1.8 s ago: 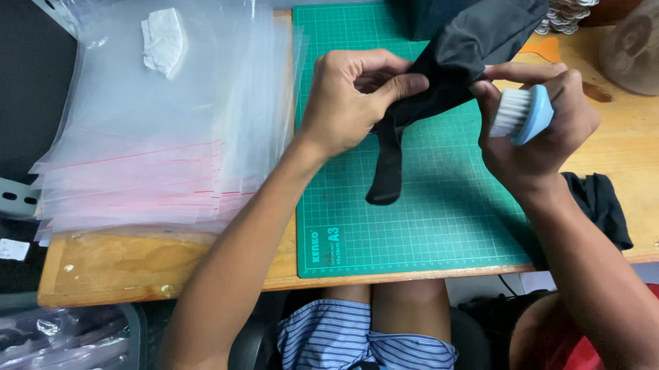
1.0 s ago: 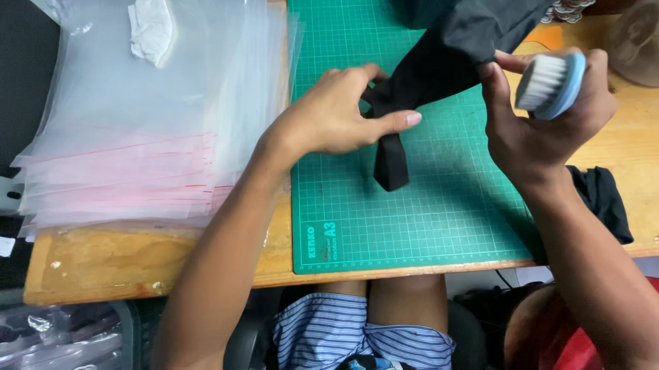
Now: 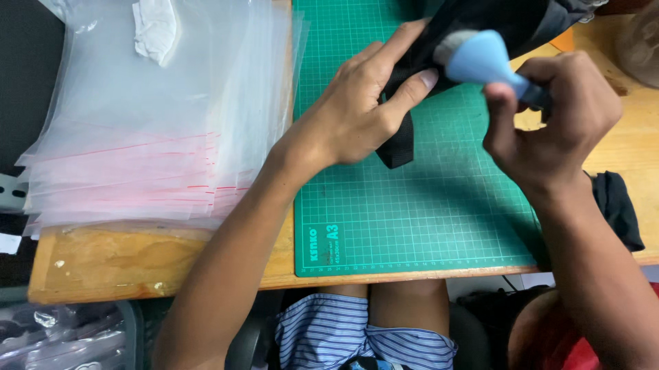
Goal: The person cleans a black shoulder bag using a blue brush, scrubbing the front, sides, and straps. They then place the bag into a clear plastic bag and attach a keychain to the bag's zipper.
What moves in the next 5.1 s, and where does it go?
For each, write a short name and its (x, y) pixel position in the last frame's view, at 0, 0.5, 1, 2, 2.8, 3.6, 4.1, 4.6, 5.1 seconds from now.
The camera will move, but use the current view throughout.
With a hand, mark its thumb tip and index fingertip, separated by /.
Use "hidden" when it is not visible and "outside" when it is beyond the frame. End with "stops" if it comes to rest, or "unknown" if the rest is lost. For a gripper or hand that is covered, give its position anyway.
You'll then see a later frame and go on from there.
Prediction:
black shoulder bag: (486, 21) (499, 9) (476, 83) (476, 37) (444, 85) (434, 120) (415, 128) stops
blue brush: (502, 72) (605, 114) (542, 174) (607, 68) (581, 169) (503, 189) (517, 99) (523, 104) (548, 65)
left hand: (431, 76)/(444, 24) (370, 44)/outside (465, 60)/(499, 35) (463, 83)/(470, 53) (452, 119)/(446, 147) (443, 202)/(426, 167) (456, 207)/(439, 105) (454, 203)/(461, 128) (455, 203)/(462, 128)
right hand: (505, 82)/(534, 84) (523, 105)/(597, 69) (480, 123)/(549, 135) (522, 71)/(543, 93) (574, 177)/(579, 201) (496, 189)/(504, 197) (494, 104)/(521, 106) (505, 102)/(523, 113) (527, 59)/(548, 74)

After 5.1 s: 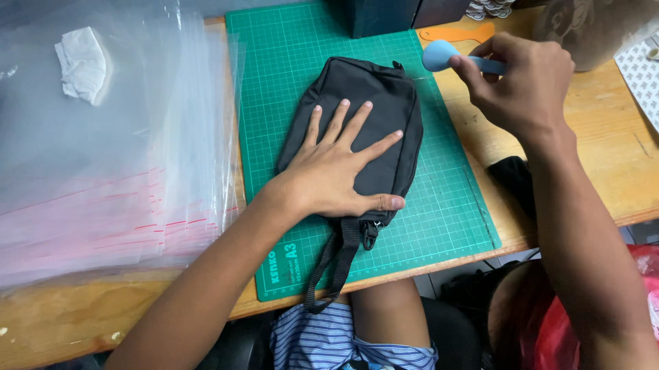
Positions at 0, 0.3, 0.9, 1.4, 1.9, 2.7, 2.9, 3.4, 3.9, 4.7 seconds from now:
black shoulder bag: (353, 136) (352, 135) (349, 137) (355, 143) (356, 143) (361, 142) (361, 146) (372, 178) (367, 168) (358, 149)
blue brush: (470, 63) (463, 65) (400, 80) (391, 85) (418, 78) (426, 105) (435, 89) (410, 144) (388, 127) (374, 115)
left hand: (401, 206)/(400, 132) (400, 206)/(400, 132) (401, 206)/(400, 133) (408, 209)/(405, 135) (407, 210)/(404, 134) (361, 108)/(325, 67) (347, 107)/(311, 87) (349, 142)/(320, 112) unknown
right hand: (450, 59)/(471, 71) (446, 64)/(467, 69) (404, 79)/(401, 79) (396, 88)/(388, 75) (419, 78)/(414, 67) (431, 103)/(431, 104) (437, 85)/(436, 89) (411, 130)/(409, 130) (393, 116)/(396, 122) (378, 114)/(366, 104)

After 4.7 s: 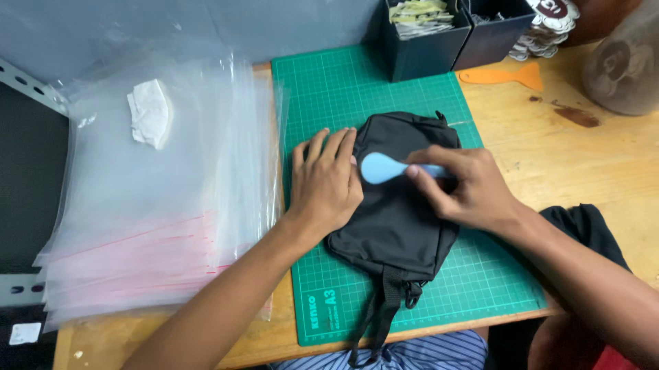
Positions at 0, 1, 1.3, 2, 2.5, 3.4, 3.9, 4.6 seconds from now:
black shoulder bag: (394, 197) (397, 200) (396, 199) (398, 191) (410, 200) (429, 162) (424, 173) (427, 175)
blue brush: (412, 170) (434, 132) (420, 176) (493, 170) (507, 113) (448, 170) (453, 139) (477, 128)
left hand: (350, 165)/(354, 131) (346, 167)/(357, 135) (345, 165)/(356, 135) (386, 175)/(355, 135) (442, 267)/(422, 199) (391, 168)/(385, 140) (375, 177)/(378, 152) (381, 194)/(368, 133)
right hand: (416, 168)/(404, 159) (430, 140)/(427, 124) (421, 173)/(410, 165) (490, 171)/(486, 169) (504, 107)/(511, 109) (452, 171)/(445, 159) (463, 136)/(458, 129) (480, 129)/(473, 127)

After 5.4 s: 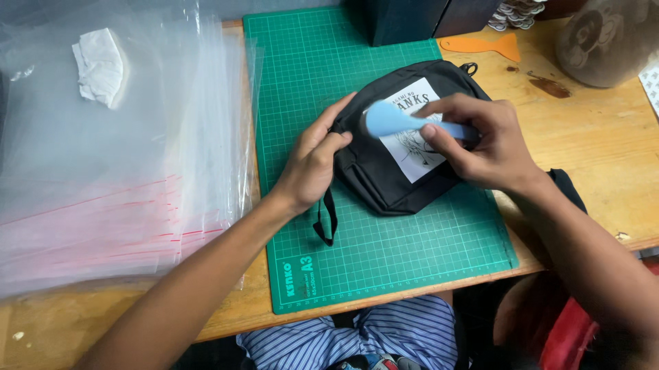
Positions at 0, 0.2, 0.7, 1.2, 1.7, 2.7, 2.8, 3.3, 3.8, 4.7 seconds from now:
black shoulder bag: (412, 136) (402, 120) (397, 118) (400, 120) (405, 131) (404, 125) (401, 123) (395, 123) (395, 122) (406, 93)
blue brush: (422, 124) (427, 156) (519, 73) (490, 92) (467, 72) (550, 42) (539, 46) (527, 79) (534, 83) (552, 92)
left hand: (346, 137)/(360, 90) (335, 126)/(342, 91) (326, 127)/(338, 92) (326, 127)/(338, 93) (337, 134)/(348, 105) (339, 134)/(337, 97) (348, 133)/(326, 96) (340, 128)/(325, 97) (337, 125)/(320, 90) (364, 130)/(342, 94)
right hand: (420, 134)/(413, 121) (431, 163)/(423, 157) (511, 73)/(516, 72) (492, 80)/(492, 86) (470, 72)/(467, 67) (542, 39)/(550, 46) (544, 41)/(543, 55) (533, 67)/(531, 78) (534, 73)/(539, 81) (552, 50)/(556, 37)

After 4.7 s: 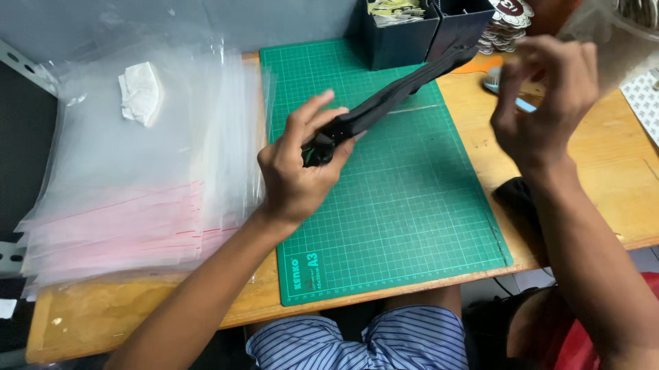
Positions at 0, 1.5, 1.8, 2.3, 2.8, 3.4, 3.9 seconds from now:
black shoulder bag: (386, 101) (421, 106) (411, 100) (404, 100) (398, 102) (398, 113) (396, 123)
left hand: (355, 134)/(333, 102) (383, 158)/(380, 144) (386, 153)/(382, 144) (362, 156)/(396, 141) (334, 129)/(365, 111) (358, 151)/(362, 164) (388, 167)/(379, 178)
right hand: (510, 64)/(513, 54) (390, 147)/(421, 149) (390, 138)/(417, 136) (422, 126)/(430, 132) (484, 71)/(489, 85) (487, 75)/(504, 78) (393, 170)/(392, 125)

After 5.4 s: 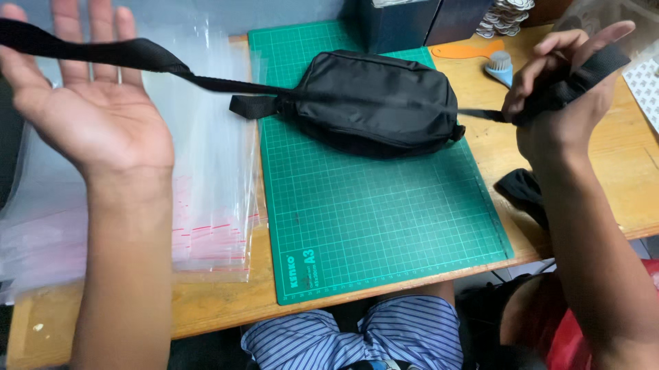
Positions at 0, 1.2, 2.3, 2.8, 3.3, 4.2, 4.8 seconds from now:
long black shoulder strap: (278, 91) (376, 171) (426, 98) (453, 102) (467, 117) (437, 101) (355, 91)
left hand: (3, 46)/(21, 10) (331, 115)/(338, 111) (300, 99)/(306, 106) (333, 158)/(346, 138) (337, 205)/(352, 178) (328, 128)/(294, 137) (256, 80)/(254, 104)
right hand: (628, 29)/(540, 53) (458, 126)/(447, 126) (621, 70)/(587, 74) (658, 39)/(615, 61) outside/(630, 53) (615, 32)/(606, 13) (474, 86)/(481, 95)

